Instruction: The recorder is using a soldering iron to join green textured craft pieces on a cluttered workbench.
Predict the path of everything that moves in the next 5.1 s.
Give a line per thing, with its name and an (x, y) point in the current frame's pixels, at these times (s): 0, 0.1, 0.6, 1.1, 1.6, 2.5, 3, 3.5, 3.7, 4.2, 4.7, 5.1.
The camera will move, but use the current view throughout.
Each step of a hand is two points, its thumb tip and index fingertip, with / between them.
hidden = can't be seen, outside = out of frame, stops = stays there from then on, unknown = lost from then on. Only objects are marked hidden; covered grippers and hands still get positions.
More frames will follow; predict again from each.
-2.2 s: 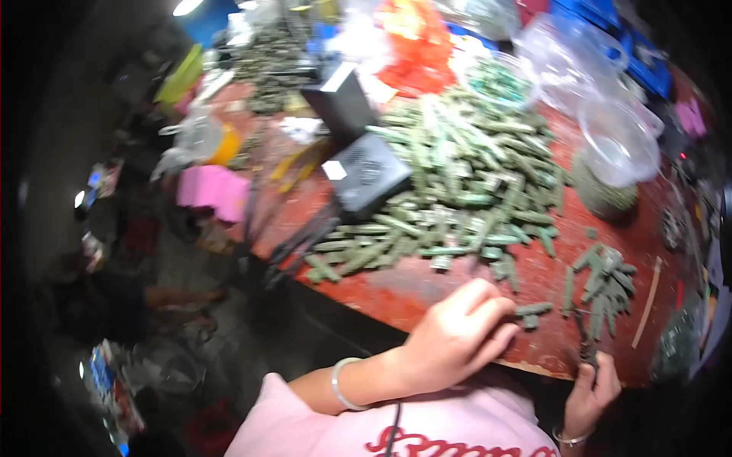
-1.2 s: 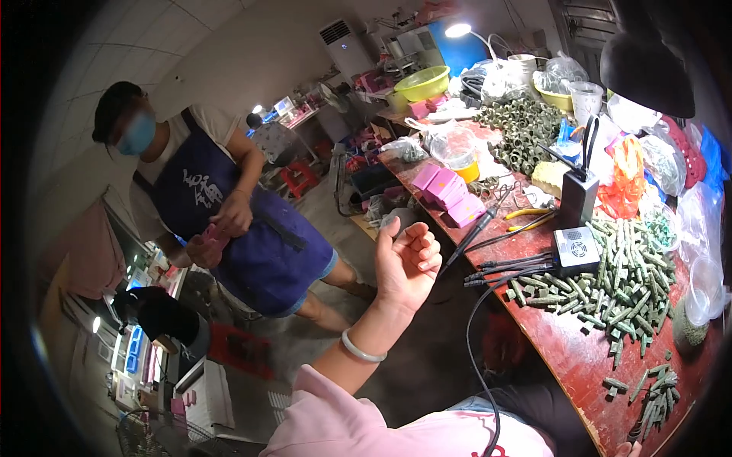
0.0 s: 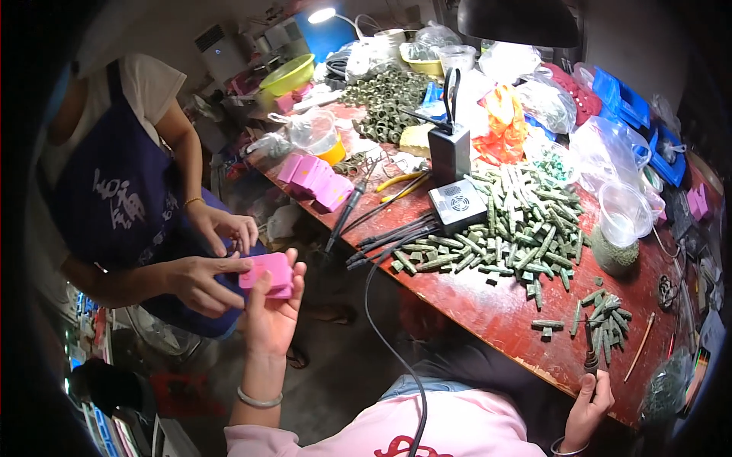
soldering iron: (591, 358) (592, 360) (591, 374) (586, 377) (588, 382) (572, 375) (571, 376) (572, 375) (581, 380) (591, 385) (588, 380) (572, 377)
pink plastic block: (265, 274) (304, 267) (409, 200) stops
left hand: (263, 272)/(277, 253) (310, 275)/(310, 251) (401, 220)/(396, 197) (499, 322)/(505, 311) (530, 334)/(536, 320) stops
right hand: (592, 372)/(588, 385) (592, 374)/(589, 385) (590, 383)/(586, 393) (580, 381)/(584, 385) (581, 383)/(586, 388) (565, 379)/(577, 380) (563, 380)/(577, 380) (565, 379)/(578, 379) (572, 382)/(579, 384) (585, 388)/(581, 393) (583, 382)/(581, 388) (567, 381)/(577, 383)

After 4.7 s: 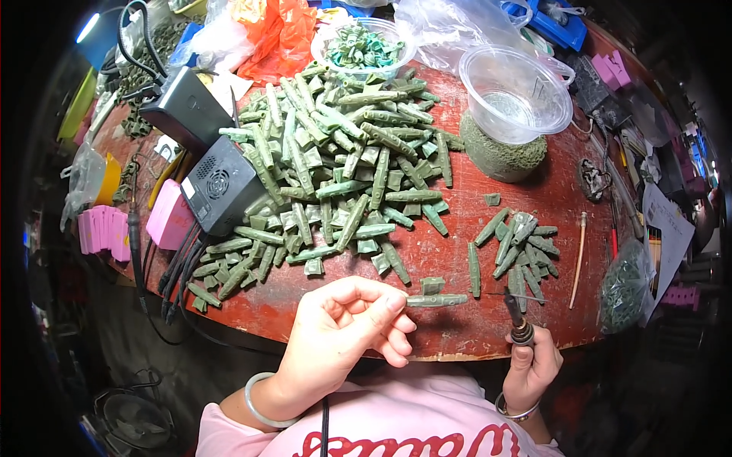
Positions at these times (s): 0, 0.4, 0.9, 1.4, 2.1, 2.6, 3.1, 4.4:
soldering iron: (520, 329) (497, 335) (492, 338) (492, 338) (494, 337) (495, 337) (496, 338) hidden
left hand: (391, 296)/(401, 298) (403, 309)/(409, 306) stops
right hand: (515, 344)/(515, 333) (492, 349)/(507, 334) stops

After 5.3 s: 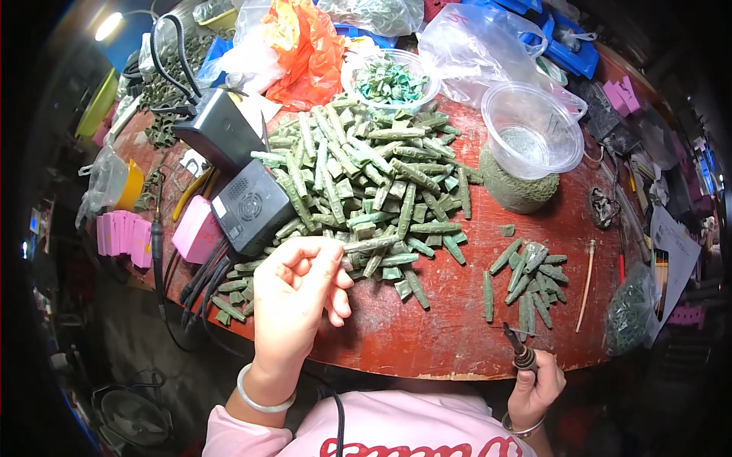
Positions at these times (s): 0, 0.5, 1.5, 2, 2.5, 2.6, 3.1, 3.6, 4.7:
soldering iron: (523, 355) (522, 356) (546, 350) (539, 345) (580, 256) (582, 252) (573, 245) (573, 295) (502, 346)
green textured stick: (487, 296) (487, 296) (484, 295) (466, 321) (465, 351) (466, 356) (451, 319) (451, 308) (454, 309)
left hand: (334, 248)/(339, 250) (333, 244)/(340, 241) (461, 340)/(484, 319) (445, 331)/(449, 298) (432, 362)/(459, 324) (433, 366)/(462, 329) (444, 346)/(451, 282) (455, 341)/(452, 274) (455, 342)/(453, 277)
right hand: (517, 369)/(524, 356) (519, 370)/(524, 358) (550, 362)/(528, 360) (540, 360)/(525, 356) (584, 280)/(592, 270) (585, 273)/(593, 263) (578, 266)/(583, 256) (569, 316)/(571, 308) (499, 362)/(514, 345)

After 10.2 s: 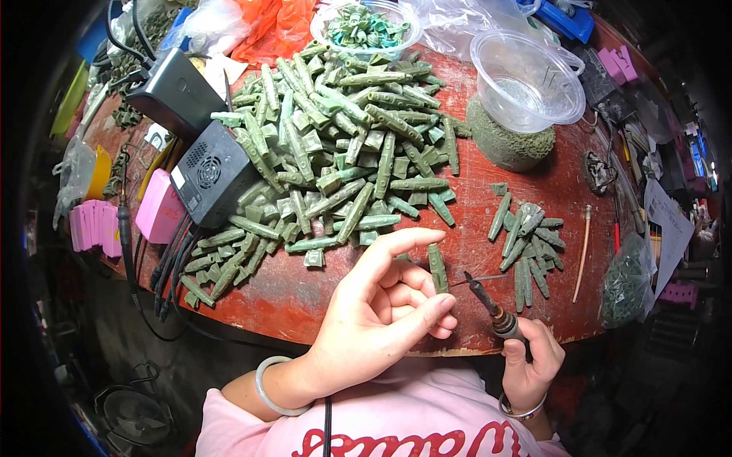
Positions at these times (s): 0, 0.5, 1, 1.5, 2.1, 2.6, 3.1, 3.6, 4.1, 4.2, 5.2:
soldering iron: (503, 322) (514, 320) (520, 319) (522, 319) (523, 321) (526, 317) (519, 327) (510, 328) stops
green textured stick: (438, 270) (440, 282) (458, 303) (472, 307) (465, 309) (458, 301) (457, 289) stops
left hand: (444, 306)/(432, 233) (445, 316)/(437, 238) (448, 334)/(462, 271) (444, 343)/(453, 275) (460, 342)/(473, 272) (452, 339)/(456, 261) (454, 328)/(451, 254) unknown
right hand: (497, 337)/(510, 321) (507, 336)/(515, 321) (516, 335)/(520, 322) (518, 334)/(521, 321) (518, 335)/(521, 321) (520, 332)/(520, 319) (514, 337)/(526, 317) (507, 338)/(521, 317) stops

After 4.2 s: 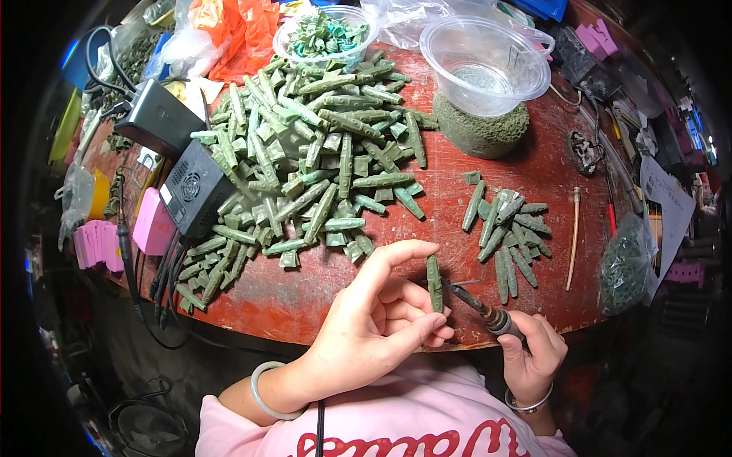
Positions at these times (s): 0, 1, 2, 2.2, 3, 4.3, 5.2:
soldering iron: (495, 320) (495, 320) (507, 317) (512, 315) stops
green textured stick: (435, 283) (433, 281) (436, 284) (439, 287) (440, 287) (428, 290) (414, 295)
left hand: (434, 321)/(426, 246) (434, 318)/(423, 244) (435, 320)/(427, 246) (434, 323)/(437, 253) (411, 329)/(418, 252) (430, 315)/(419, 252) (405, 332)/(402, 252)
right hand: (492, 333)/(507, 309) (492, 333)/(508, 311) (501, 330)/(516, 309) (504, 328)/(518, 311) (505, 328)/(517, 310) stops

